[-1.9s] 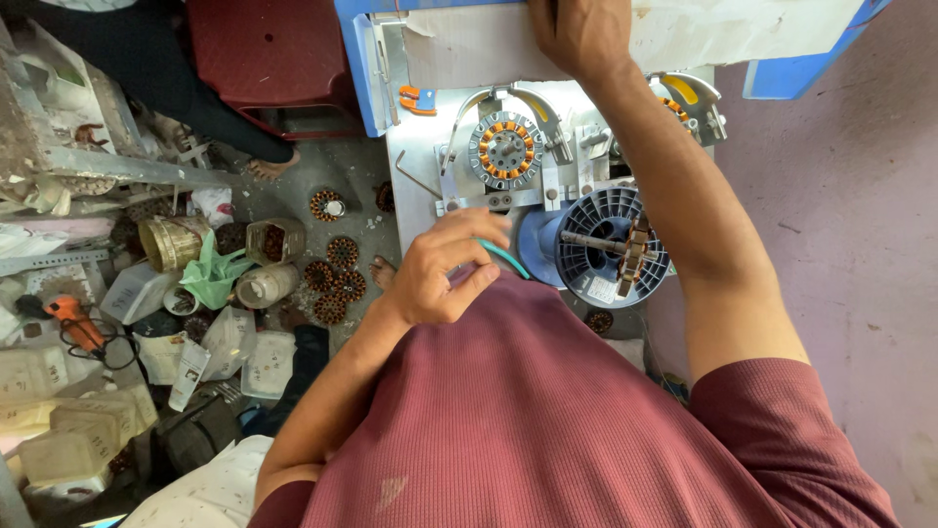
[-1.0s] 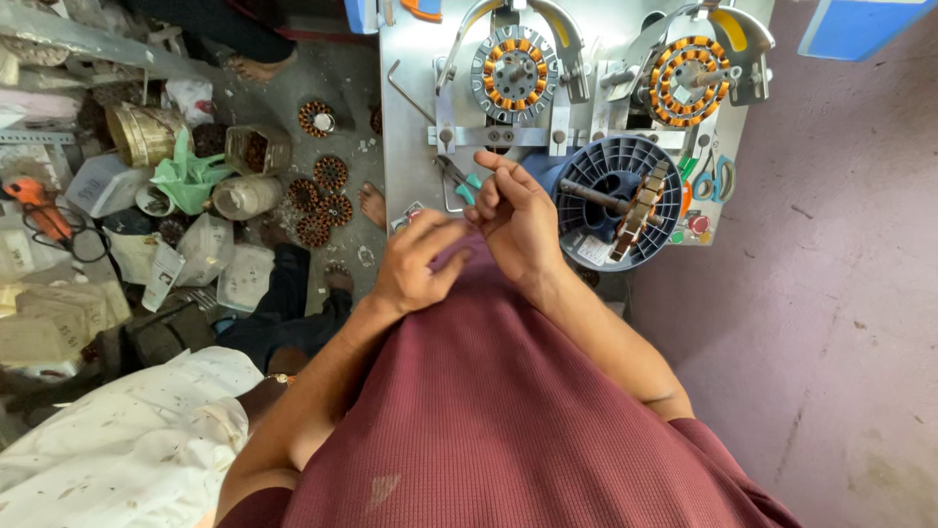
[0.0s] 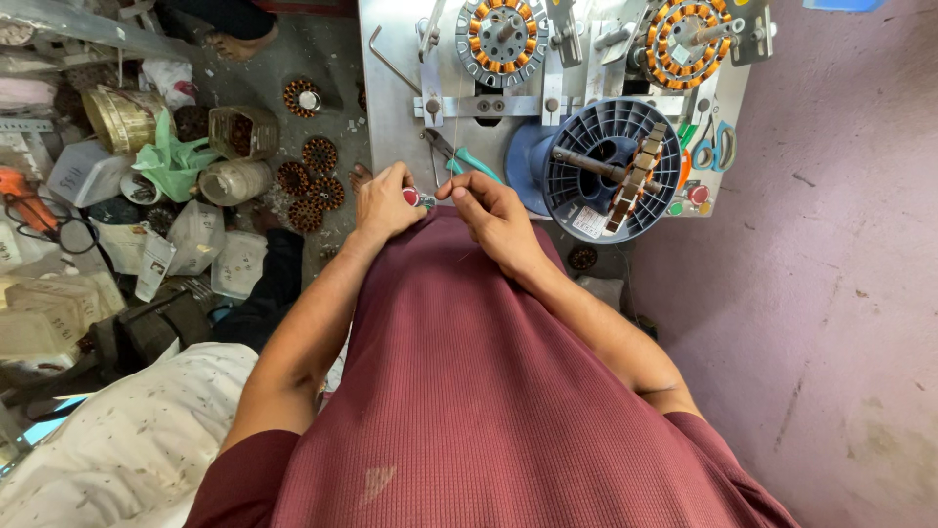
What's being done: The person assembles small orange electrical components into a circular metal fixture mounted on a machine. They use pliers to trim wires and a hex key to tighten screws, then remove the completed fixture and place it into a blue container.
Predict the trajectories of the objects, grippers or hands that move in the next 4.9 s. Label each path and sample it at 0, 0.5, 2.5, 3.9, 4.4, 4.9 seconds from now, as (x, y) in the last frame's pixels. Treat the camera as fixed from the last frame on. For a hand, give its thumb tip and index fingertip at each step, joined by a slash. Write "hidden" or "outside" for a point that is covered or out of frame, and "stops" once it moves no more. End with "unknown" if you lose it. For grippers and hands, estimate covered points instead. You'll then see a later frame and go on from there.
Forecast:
thin copper wire: (435, 166) (446, 147) hidden hidden hidden hidden
left hand: (425, 210)/(405, 184) (412, 205)/(404, 190) (452, 138)/(460, 150) (466, 144)/(467, 150) (463, 144)/(464, 151) (436, 154)/(437, 155)

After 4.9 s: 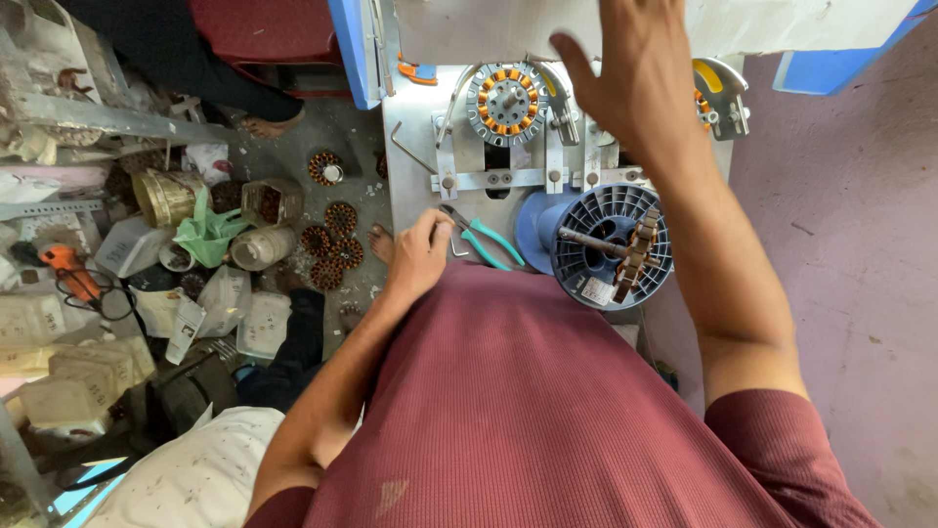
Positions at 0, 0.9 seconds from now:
left hand: (449, 217)/(450, 217) (433, 274)/(437, 258)
right hand: (565, 43)/outside (506, 251)/(494, 259)

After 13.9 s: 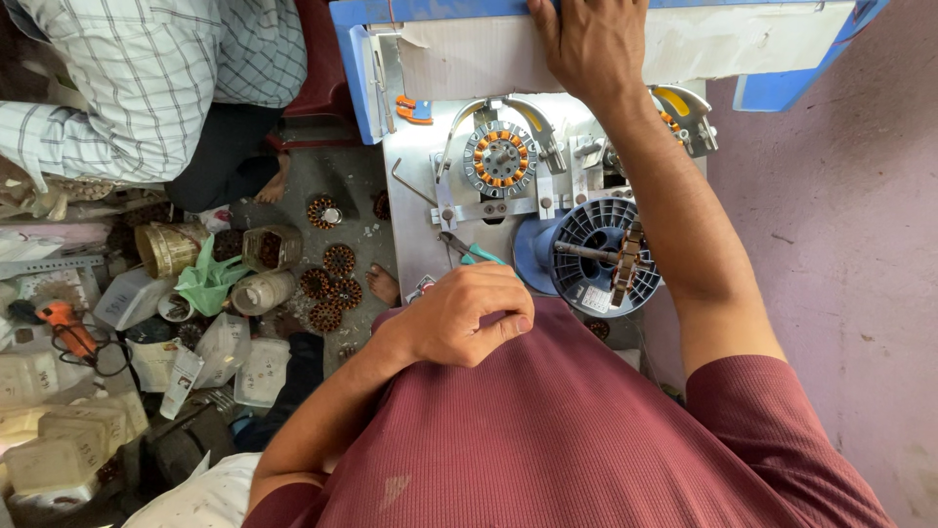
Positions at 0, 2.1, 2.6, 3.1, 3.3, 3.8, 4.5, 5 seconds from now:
left hand: (528, 326)/(519, 323) (526, 324)/(518, 323) (526, 325)/(517, 322) (527, 327)/(520, 325) (526, 327)/(518, 325) (525, 329)/(517, 327) (513, 352)/(511, 344) (451, 287)/(425, 277)

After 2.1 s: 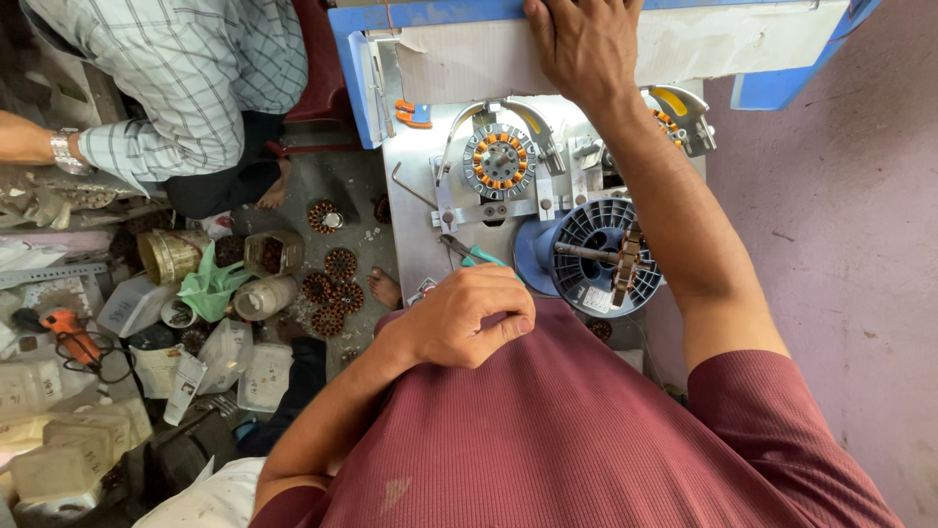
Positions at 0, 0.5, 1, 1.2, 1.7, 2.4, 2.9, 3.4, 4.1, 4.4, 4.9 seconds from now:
left hand: (527, 325)/(519, 324) (527, 326)/(518, 323) (529, 328)/(521, 326) (527, 328)/(519, 326) (526, 330)/(518, 328) (514, 354)/(512, 345) (452, 290)/(426, 279) (448, 304)/(435, 287) (434, 299)/(430, 287) (435, 300)/(430, 286) (457, 239)/(462, 239)

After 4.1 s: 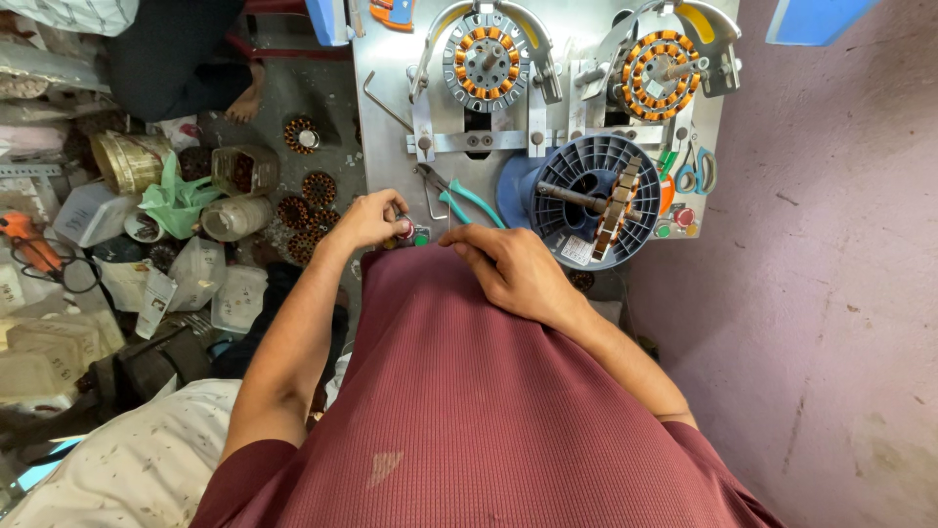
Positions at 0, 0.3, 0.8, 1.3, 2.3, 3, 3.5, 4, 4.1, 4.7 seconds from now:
thin copper wire: (448, 217) (450, 215) (454, 213) (471, 115) (487, 71) (495, 68) (499, 78) (506, 59) (508, 55) (518, 32)
left hand: (405, 228)/(402, 214) (406, 229)/(401, 213) (426, 157)/(433, 158) (472, 156)/(482, 150) (380, 215)/(391, 217) (362, 173)/(371, 172) (360, 167)/(369, 164) (355, 168)/(364, 166) (358, 173)/(366, 171) (360, 184)/(370, 180)
right hand: (460, 250)/(445, 241) (464, 251)/(450, 240) (470, 255)/(459, 245) (467, 249)/(460, 240) (488, 81)/(488, 81) (491, 74)/(493, 76) (500, 77)/(500, 84) (491, 77)/(492, 81) (487, 56)/(488, 63) (527, 34)/(526, 41)

